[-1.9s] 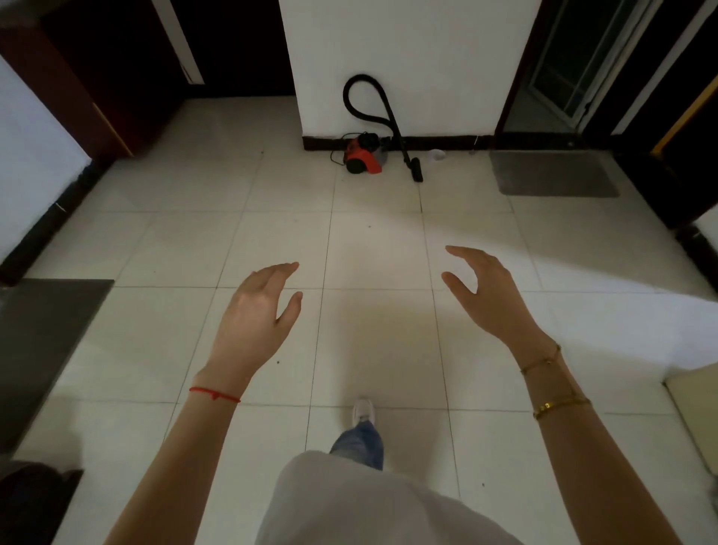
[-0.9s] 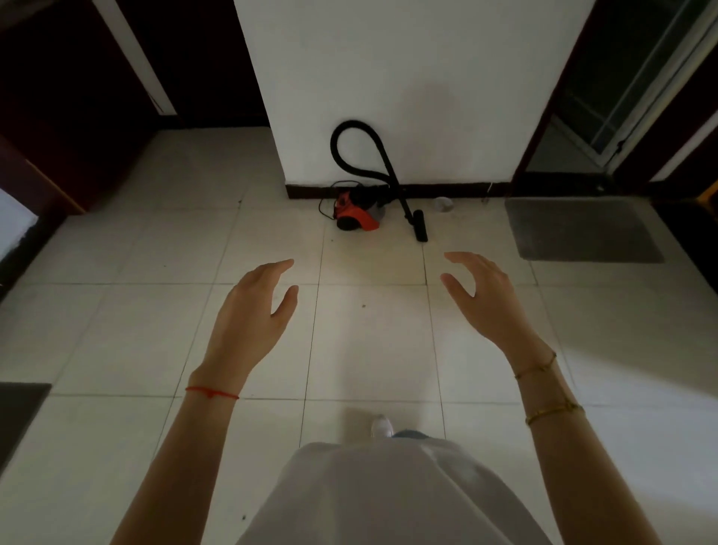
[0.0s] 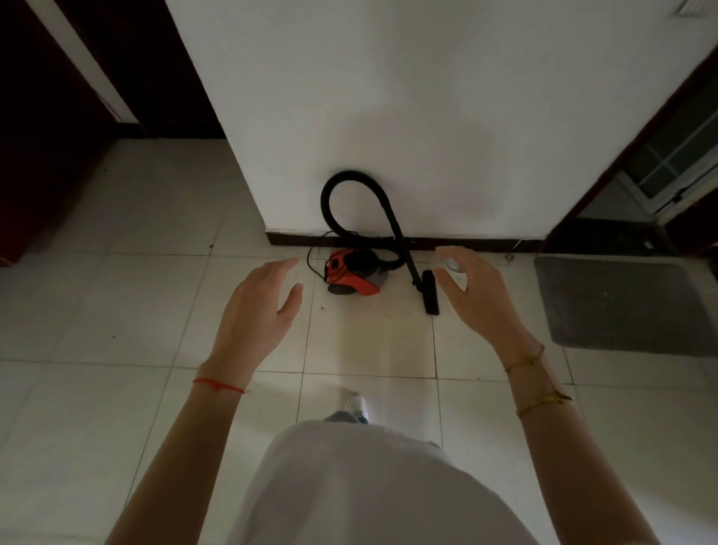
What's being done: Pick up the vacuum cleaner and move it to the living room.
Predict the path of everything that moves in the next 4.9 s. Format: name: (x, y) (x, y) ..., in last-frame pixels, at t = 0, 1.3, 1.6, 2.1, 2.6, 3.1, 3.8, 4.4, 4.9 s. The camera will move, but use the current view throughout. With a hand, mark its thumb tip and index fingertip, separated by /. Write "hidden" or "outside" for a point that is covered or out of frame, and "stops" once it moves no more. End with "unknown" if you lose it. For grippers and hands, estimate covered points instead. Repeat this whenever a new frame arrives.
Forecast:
red and black vacuum cleaner: (353, 273) (353, 273) (353, 273) (352, 269) (354, 272) (353, 274) (358, 248) (380, 245) (405, 262)
black vacuum hose with wand and nozzle: (389, 211) (389, 211) (389, 211) (386, 213) (383, 217) (383, 220) (415, 153) (478, 127) (541, 188)
black power cord with plug: (311, 258) (311, 258) (311, 258) (311, 258) (311, 258) (311, 258) (324, 288) (338, 281) (352, 274)
left hand: (300, 285)/(295, 256) (331, 205)/(329, 198) (333, 235)/(331, 229) (350, 259)/(349, 244) (353, 258)/(353, 249) (355, 256)/(355, 248) (362, 208)/(363, 198) (390, 195)/(394, 184) (418, 216)/(429, 208)
right hand: (436, 270)/(439, 247) (403, 195)/(409, 185) (381, 227)/(397, 205) (368, 247)/(387, 218) (380, 229)/(387, 219) (381, 227)/(386, 221) (410, 163)/(414, 153) (464, 137)/(473, 126) (510, 193)/(530, 182)

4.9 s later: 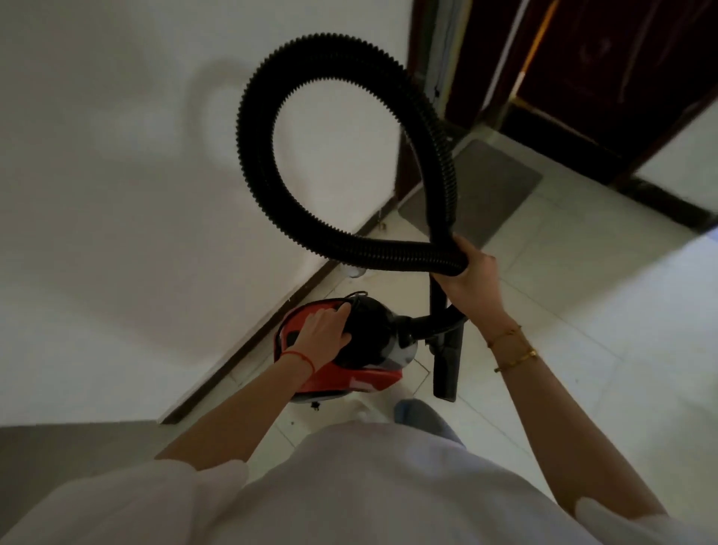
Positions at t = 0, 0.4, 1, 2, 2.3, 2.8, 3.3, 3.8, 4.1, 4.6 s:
red and black vacuum cleaner: (348, 346) (425, 360) (668, 497) outside outside outside outside hidden hidden hidden
black vacuum hose with wand and nozzle: (442, 230) (614, 316) outside hidden hidden hidden hidden hidden hidden hidden
left hand: (348, 329)/(346, 309) (440, 349)/(450, 325) (700, 493)/(712, 482) outside outside outside unknown
right hand: (431, 263)/(435, 238) (573, 342)/(603, 315) outside unknown

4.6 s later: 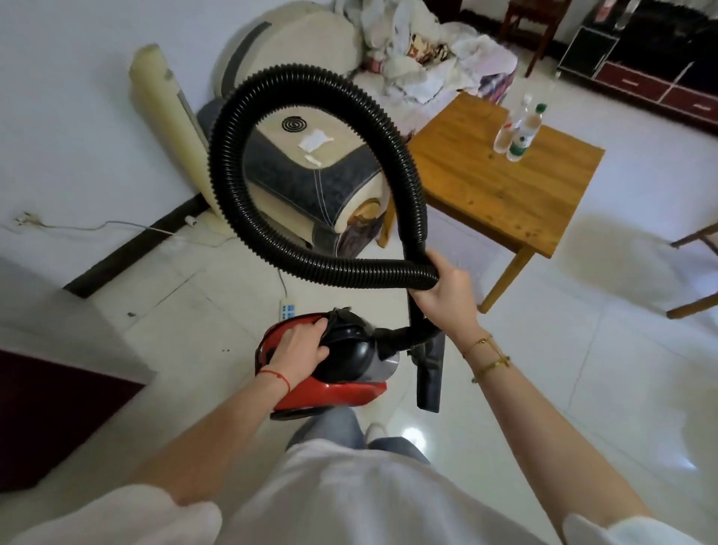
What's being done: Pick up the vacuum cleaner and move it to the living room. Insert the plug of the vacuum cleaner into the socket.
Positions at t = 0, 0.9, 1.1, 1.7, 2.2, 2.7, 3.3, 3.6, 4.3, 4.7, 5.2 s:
red and black vacuum cleaner: (328, 362) (335, 263) (338, 266) (339, 283) (343, 291) stops
black vacuum hose with wand and nozzle: (414, 247) (374, 163) (372, 177) (369, 211) (365, 211) (362, 209) (341, 227) stops
black power cord with plug: hidden (322, 226) (324, 235) (308, 285) (302, 286) (302, 286) (302, 294) (299, 298) (310, 304) (307, 301) (303, 304)
left hand: (323, 347)/(324, 332) (335, 241)/(332, 230) (338, 247)/(335, 237) (343, 267)/(338, 257) (345, 276)/(339, 269) (325, 272)/(327, 270) (306, 296)/(308, 293) (301, 303)/(303, 299) (309, 305)/(309, 297) (306, 301)/(304, 300) (302, 303)/(301, 305)
right hand: (407, 278)/(410, 254) (375, 185)/(374, 169) (371, 196)/(371, 182) (369, 226)/(368, 216) (364, 225)/(366, 212) (353, 234)/(368, 210) (343, 245)/(342, 242) (335, 270)/(334, 270) (324, 278)/(319, 277) (323, 276)/(319, 274) (317, 279)/(314, 277)

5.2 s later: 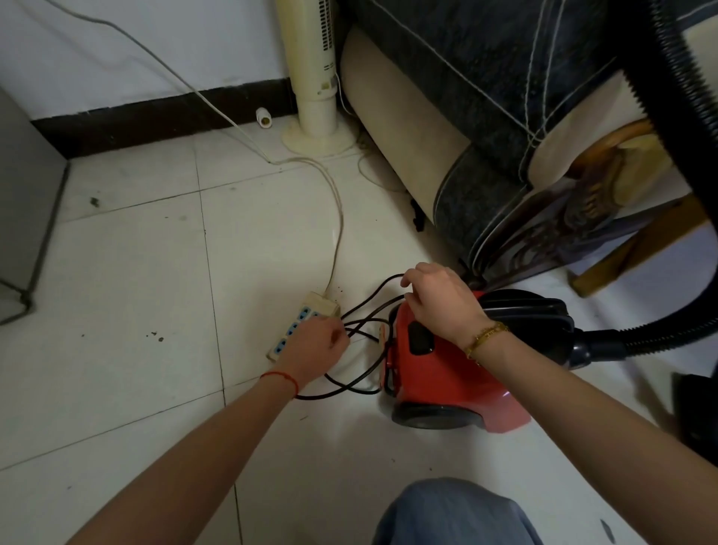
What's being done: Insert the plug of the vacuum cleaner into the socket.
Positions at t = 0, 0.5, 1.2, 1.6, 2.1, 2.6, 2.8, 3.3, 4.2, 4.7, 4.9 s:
black power cord with plug: (350, 331) (353, 325) (342, 304) (341, 322) (351, 282) (362, 290) (347, 272) (340, 244) (286, 322) (254, 332) (241, 342)
white power strip with blue sockets: (300, 326) (300, 326) (300, 326) (300, 326) (300, 326) (300, 326) (300, 326) (300, 326) (295, 341) (252, 336) (245, 345)
left hand: (343, 329)/(340, 334) (350, 316)/(353, 308) (336, 295)/(333, 294) (351, 301)/(326, 321) (320, 227)/(313, 243) (356, 302)/(347, 309) (355, 339)/(347, 339) (294, 362)/(290, 366) (301, 368)/(273, 346) (251, 368)/(225, 348) (249, 370)/(222, 344)
right hand: (411, 288)/(405, 280) (409, 277)/(404, 274) (402, 281)/(404, 280) (416, 298)/(422, 291) (438, 293)/(441, 295) (361, 270)/(365, 286) (358, 281)/(359, 287) (339, 258)/(335, 268) (303, 313)/(292, 313) (255, 312)/(254, 311) (238, 324)/(236, 325)

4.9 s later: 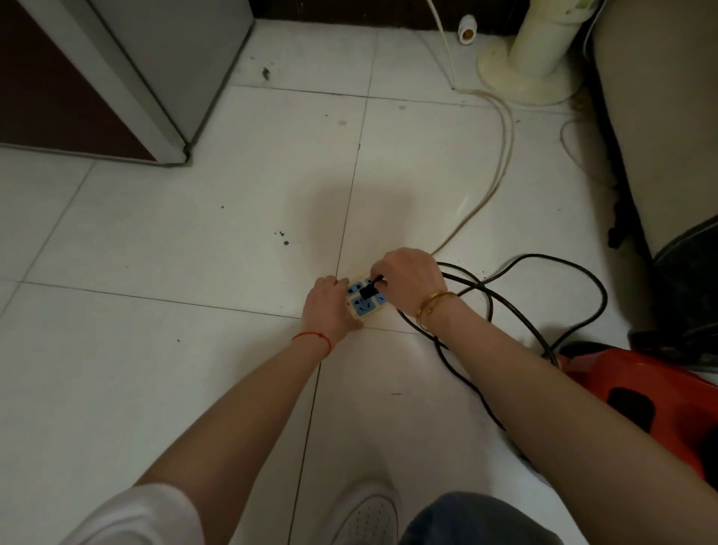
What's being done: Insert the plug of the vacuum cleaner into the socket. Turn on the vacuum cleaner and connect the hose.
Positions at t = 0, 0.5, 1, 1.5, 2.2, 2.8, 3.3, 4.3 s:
white power strip with blue sockets: (368, 294) (369, 294) (369, 292) (396, 286) (394, 304) (394, 304) (394, 304) hidden
left hand: (364, 322)/(347, 282) (367, 323)/(349, 293) (367, 323)/(349, 284) (378, 307)/(368, 256) (663, 449)/(700, 411) (635, 474)/(649, 437) (634, 481)/(640, 446) unknown
right hand: (379, 274)/(374, 272) (371, 282)/(372, 282) (376, 286)/(377, 286) (434, 254)/(439, 225) outside outside outside unknown

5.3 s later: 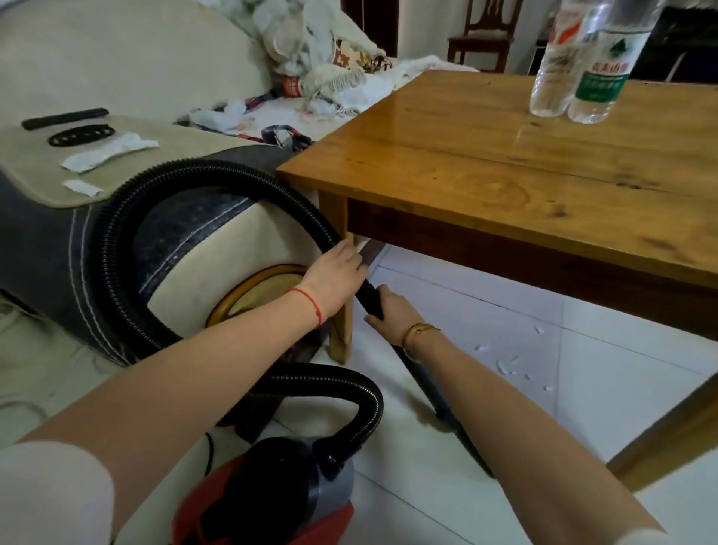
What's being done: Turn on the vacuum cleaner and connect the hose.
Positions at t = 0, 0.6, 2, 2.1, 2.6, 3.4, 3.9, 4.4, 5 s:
black vacuum hose with wand and nozzle: (353, 275) (332, 339) (417, 344) (415, 344) (450, 345) (431, 356) (420, 360) (483, 338) (468, 337)
left hand: (342, 280)/(358, 261) (320, 347)/(318, 324) (395, 350)/(384, 336) (395, 350)/(384, 335) (427, 348)/(421, 335) (413, 357)/(400, 342) (400, 361)/(388, 345) (467, 340)/(455, 329) (452, 339)/(441, 328)
right hand: (366, 316)/(376, 302) (343, 363)/(342, 345) (424, 342)/(420, 332) (424, 342)/(420, 331) (453, 340)/(454, 326) (435, 351)/(438, 338) (426, 353)/(429, 341) (483, 336)/(489, 322) (472, 333)/(472, 320)

